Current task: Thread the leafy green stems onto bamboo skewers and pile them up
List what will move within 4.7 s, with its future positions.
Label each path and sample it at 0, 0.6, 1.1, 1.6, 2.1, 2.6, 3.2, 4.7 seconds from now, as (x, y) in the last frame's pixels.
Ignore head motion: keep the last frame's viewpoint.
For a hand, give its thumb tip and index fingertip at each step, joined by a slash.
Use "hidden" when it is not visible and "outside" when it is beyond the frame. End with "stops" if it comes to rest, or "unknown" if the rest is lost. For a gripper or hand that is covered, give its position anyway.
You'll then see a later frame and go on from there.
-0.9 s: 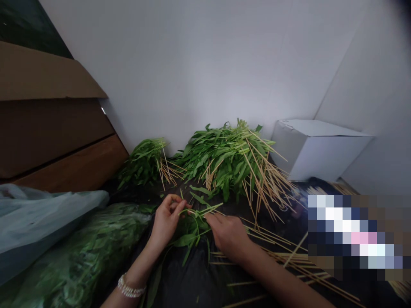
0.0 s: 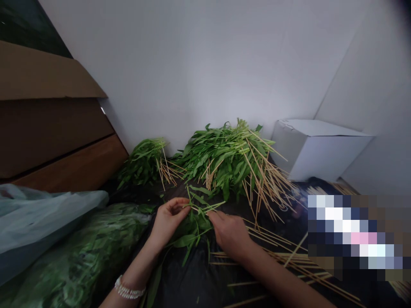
bamboo skewer with leafy greens: (206, 212) (206, 212) (205, 213) (206, 212) (207, 213) (219, 198) (216, 200) (208, 210)
left hand: (193, 208)/(189, 203) (191, 206)/(191, 204) (193, 209)/(190, 201) (194, 206)/(186, 190) (196, 207)/(185, 188) (199, 214)/(195, 210) (196, 212)/(197, 208) (191, 204)/(189, 205)
right hand: (215, 222)/(208, 217) (215, 222)/(208, 217) (215, 223)/(207, 216) (216, 222)/(207, 216) (215, 222)/(208, 221) (226, 204)/(220, 200) (223, 206)/(217, 203) (217, 219)/(210, 215)

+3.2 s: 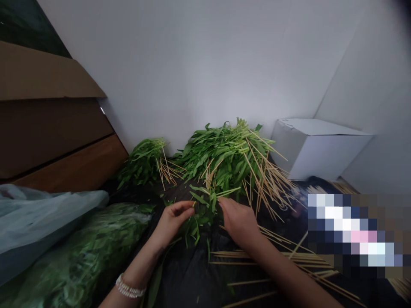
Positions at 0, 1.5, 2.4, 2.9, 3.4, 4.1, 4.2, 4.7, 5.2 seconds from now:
bamboo skewer with leafy greens: (216, 199) (208, 210) (207, 211) (207, 211) (205, 214) (221, 195) (218, 196) (215, 200) (207, 211)
leafy green stem: hidden hidden hidden hidden hidden hidden (196, 236) (191, 220) (191, 218)
left hand: (196, 211)/(197, 208) (191, 203)/(189, 204) (194, 207)/(192, 206) (192, 206)/(192, 204) (200, 212)/(198, 212) (194, 230)/(202, 230) (191, 239)/(204, 240) (191, 207)/(191, 204) (190, 204)/(190, 199)
right hand: (223, 205)/(217, 202) (217, 218)/(209, 214) (217, 221)/(209, 217) (214, 219)/(208, 219) (215, 223)/(207, 222) (230, 199)/(224, 196) (228, 201)/(222, 197) (223, 206)/(218, 203) (216, 219)/(209, 216)

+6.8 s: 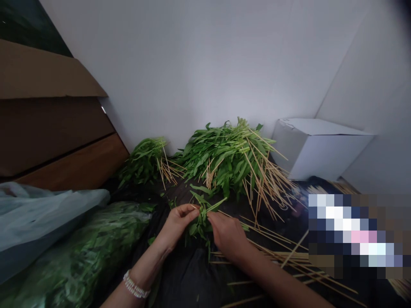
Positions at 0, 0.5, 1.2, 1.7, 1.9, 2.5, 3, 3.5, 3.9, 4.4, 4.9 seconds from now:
bamboo skewer with leafy greens: (205, 213) (211, 204) (209, 206) (206, 212) stops
leafy green stem: hidden (180, 236) (180, 220) (187, 214) (188, 213) (190, 215) (196, 218) hidden hidden hidden hidden
leafy green stem: hidden hidden hidden hidden hidden hidden hidden (181, 209) (187, 211) (190, 212) (193, 213)
left hand: (199, 210)/(199, 211) (176, 246)/(176, 241) (181, 211)/(181, 211) (186, 204)/(188, 201) (188, 205)/(189, 202) (191, 206)/(192, 204) (195, 216)/(196, 208) (181, 199)/(180, 194) (188, 203)/(187, 200) (190, 205)/(191, 203) (193, 207)/(193, 205)
right hand: (213, 220)/(207, 222) (221, 210)/(214, 207) (218, 212)/(212, 210) (215, 219)/(209, 218) (215, 220)/(208, 218) (215, 221)/(209, 219) (216, 219)/(210, 217) (215, 217)/(210, 218) (214, 217)/(209, 216) (214, 218)/(209, 218) (214, 219)/(209, 220)

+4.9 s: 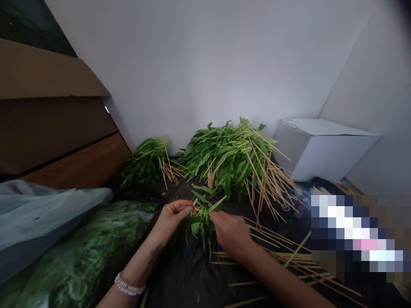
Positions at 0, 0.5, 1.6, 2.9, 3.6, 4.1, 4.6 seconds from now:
bamboo skewer with leafy greens: (207, 212) (206, 213) (220, 193) (207, 209) (204, 214) stops
leafy green stem: hidden hidden (184, 228) (183, 219) (189, 225) stops
left hand: (195, 207)/(195, 205) (196, 210)/(196, 210) (178, 227)/(175, 227) (176, 197)/(176, 190) (188, 203)/(186, 200) (189, 206)/(187, 197) (190, 208)/(188, 196)
right hand: (216, 219)/(210, 220) (215, 220)/(209, 220) (233, 202)/(223, 194) (218, 217)/(209, 216) (216, 224)/(206, 219) stops

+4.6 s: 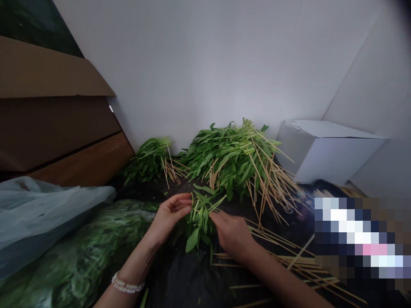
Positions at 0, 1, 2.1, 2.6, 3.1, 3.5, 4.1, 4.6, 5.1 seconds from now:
bamboo skewer with leafy greens: (205, 214) (210, 208) (211, 207) (208, 212) (206, 213) (206, 213) (207, 213) (210, 205) (211, 205)
leafy green stem: hidden hidden (176, 214) (183, 213) (191, 213) (192, 212) (197, 214) hidden hidden
left hand: (192, 208)/(190, 196) (152, 204)/(159, 203) (176, 202)/(177, 199) (186, 202)/(183, 202) (191, 203)/(190, 199) (190, 202)/(191, 197) (195, 210)/(196, 199) (170, 203)/(171, 203) (147, 250)/(159, 254)
right hand: (218, 224)/(208, 218) (221, 216)/(214, 212) (223, 213)/(216, 211) (219, 217)/(213, 216) (219, 223)/(210, 219) (219, 223)/(211, 216) (219, 225)/(210, 218) (224, 213)/(216, 207) (224, 213)/(216, 208)

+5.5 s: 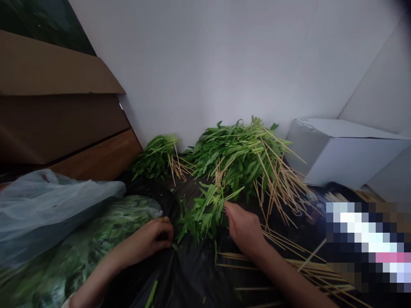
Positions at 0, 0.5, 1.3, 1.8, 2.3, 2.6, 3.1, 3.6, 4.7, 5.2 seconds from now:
leafy green stem: (175, 242) (198, 200) (202, 206) (203, 206) (205, 206) hidden hidden hidden hidden hidden
left hand: (170, 241)/(169, 245) (201, 187)/(199, 184) (205, 197)/(205, 194) (205, 197)/(205, 194) (204, 198)/(206, 192) (203, 200)/(202, 181) (203, 199)/(205, 197) (203, 201)/(204, 196) (207, 202)/(207, 192) (211, 200)/(208, 200)

